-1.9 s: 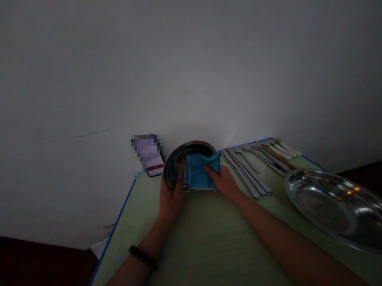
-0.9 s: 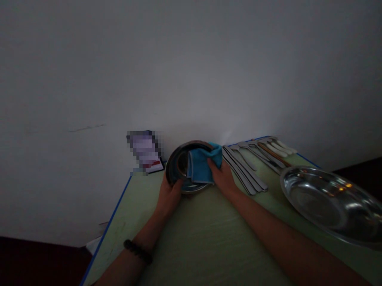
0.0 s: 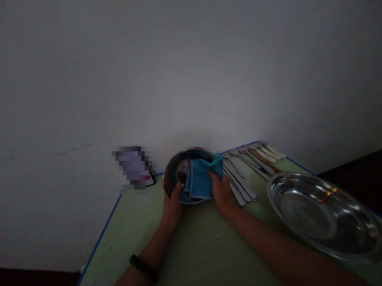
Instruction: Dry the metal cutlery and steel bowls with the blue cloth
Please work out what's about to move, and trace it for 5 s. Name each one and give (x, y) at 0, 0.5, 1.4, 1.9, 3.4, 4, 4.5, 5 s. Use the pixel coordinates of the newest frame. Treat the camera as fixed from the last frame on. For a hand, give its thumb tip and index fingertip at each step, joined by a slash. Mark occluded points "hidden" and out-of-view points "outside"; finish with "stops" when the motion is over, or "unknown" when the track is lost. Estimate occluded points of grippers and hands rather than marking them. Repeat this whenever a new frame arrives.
small round steel bowl: (190, 176) (187, 171) (187, 170) (188, 169) (186, 175) (185, 172) (195, 178) (202, 191)
blue cloth: (204, 177) (197, 178) (196, 179) (197, 175) (200, 177) (199, 174) (192, 154) (196, 168)
left hand: (176, 181)/(173, 173) (174, 179)/(170, 170) (174, 177)/(167, 168) (175, 178)/(166, 166) (170, 175)/(176, 176) (172, 177)/(172, 172) (175, 161)/(180, 167) (188, 173)/(185, 184)
right hand: (210, 170)/(208, 171) (203, 173)/(201, 176) (201, 173)/(200, 175) (205, 168)/(200, 175) (204, 171)/(202, 172) (202, 169)/(200, 169) (198, 153)/(189, 153) (204, 168)/(193, 167)

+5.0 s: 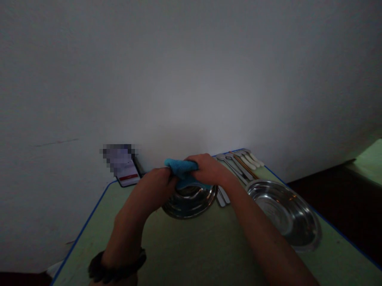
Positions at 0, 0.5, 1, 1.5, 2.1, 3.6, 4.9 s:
small round steel bowl: (189, 193) (201, 198) (176, 187) (167, 197) (166, 192) (176, 182) (179, 185)
blue cloth: (185, 172) (197, 178) (180, 165) (174, 176) (172, 171) (183, 166) (184, 170)
left hand: (177, 177)/(174, 186) (190, 181)/(187, 189) (166, 165)/(167, 163) (165, 169)/(167, 171) (166, 165)/(169, 167) (164, 165)/(165, 170) (166, 171)/(167, 178)
right hand: (193, 173)/(183, 172) (204, 178)/(195, 177) (183, 163)/(179, 159) (171, 172)/(176, 167) (175, 167)/(172, 163) (182, 160)/(182, 158) (184, 165)/(180, 166)

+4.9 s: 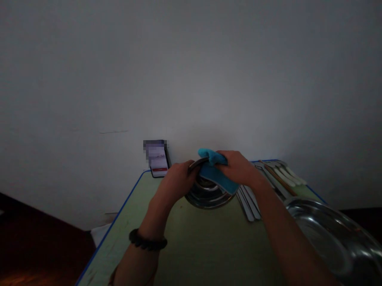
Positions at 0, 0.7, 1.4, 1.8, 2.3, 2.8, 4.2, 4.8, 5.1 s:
small round steel bowl: (210, 184) (204, 183) (203, 199) (200, 199) (201, 189) (201, 168) (203, 173) (199, 187) (200, 172)
blue cloth: (216, 170) (210, 165) (211, 178) (210, 182) (209, 171) (212, 158) (213, 161) (208, 169) (210, 162)
left hand: (199, 168)/(198, 174) (190, 167)/(190, 175) (205, 162)/(203, 168) (203, 159)/(197, 171) (201, 154)/(201, 157) (174, 140)/(176, 141) (181, 146)/(181, 157) (193, 154)/(194, 157) (181, 146)/(182, 150)
right hand: (216, 165)/(212, 165) (208, 158)/(211, 150) (203, 169)/(211, 164) (205, 169)/(208, 163) (204, 159)/(215, 158) (217, 141)/(223, 143) (217, 142)/(222, 146) (206, 153)/(211, 152) (217, 142)/(224, 147)

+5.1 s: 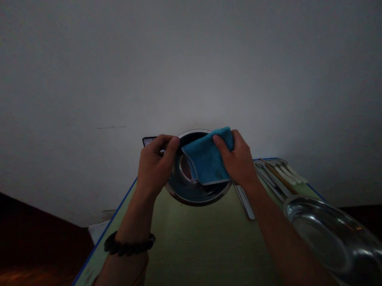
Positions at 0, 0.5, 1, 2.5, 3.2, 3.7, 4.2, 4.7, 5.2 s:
small round steel bowl: (198, 168) (200, 191) (199, 167) (196, 160) (200, 168) (197, 143) (199, 163) (199, 168) (197, 150)
blue cloth: (209, 157) (206, 172) (209, 159) (208, 157) (207, 158) (211, 150) (209, 154) (208, 160) (212, 156)
left hand: (178, 141)/(179, 145) (197, 155)/(198, 163) (177, 141)/(179, 146) (183, 143)/(180, 147) (187, 157)/(187, 164) (183, 149)/(182, 155) (185, 154)/(183, 162) (189, 155)/(190, 159) (184, 148)/(187, 145)
right hand: (217, 136)/(223, 142) (201, 157)/(208, 157) (215, 138)/(222, 146) (210, 146)/(215, 158) (207, 151)/(207, 150) (216, 142)/(214, 147) (211, 148)/(210, 150) (209, 152)/(205, 149) (226, 135)/(222, 131)

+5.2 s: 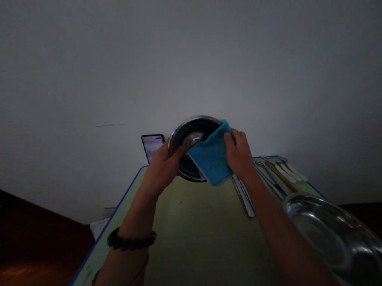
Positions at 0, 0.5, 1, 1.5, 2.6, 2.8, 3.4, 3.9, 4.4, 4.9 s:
small round steel bowl: (197, 149) (198, 181) (195, 160) (192, 171) (193, 158) (195, 165) (195, 166) (191, 158) (189, 157) (187, 158)
blue cloth: (213, 154) (215, 175) (206, 160) (206, 167) (206, 161) (210, 164) (207, 163) (204, 162) (204, 160) (200, 157)
left hand: (184, 147)/(186, 144) (193, 157)/(190, 170) (183, 140)/(184, 146) (185, 147)/(186, 145) (175, 138)/(176, 133) (186, 144)/(187, 138) (183, 140)/(184, 138) (172, 137)/(173, 135) (171, 141)/(170, 131) (169, 149)/(170, 138)
right hand: (227, 133)/(222, 129) (209, 154)/(206, 152) (212, 140)/(210, 138) (205, 147)/(204, 145) (215, 139)/(217, 146) (212, 143)/(213, 147) (211, 142)/(213, 145) (214, 141)/(216, 147) (221, 138)/(213, 132) (211, 169)/(205, 159)

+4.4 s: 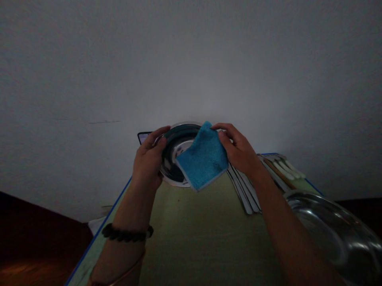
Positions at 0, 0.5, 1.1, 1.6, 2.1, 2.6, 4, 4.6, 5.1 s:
small round steel bowl: (187, 154) (186, 155) (202, 152) (196, 166) (199, 166) (197, 171) (195, 156) (194, 165) (195, 164)
blue cloth: (203, 157) (199, 154) (214, 125) (218, 157) (215, 153) (215, 159) (224, 158) (221, 159) (220, 157)
left hand: (169, 138)/(169, 127) (167, 146)/(168, 135) (179, 145)/(184, 159) (180, 143)/(183, 157) (183, 141)/(187, 153) (190, 147)/(188, 161) (173, 137)/(181, 152) (178, 140)/(183, 154) (175, 137)/(179, 152)
right hand: (221, 134)/(212, 129) (210, 166)/(204, 156) (224, 131)/(219, 133) (213, 143)/(206, 143) (212, 139)/(208, 143) (209, 144)/(206, 150) (221, 134)/(216, 141) (214, 137)/(210, 144) (215, 134)/(211, 141)

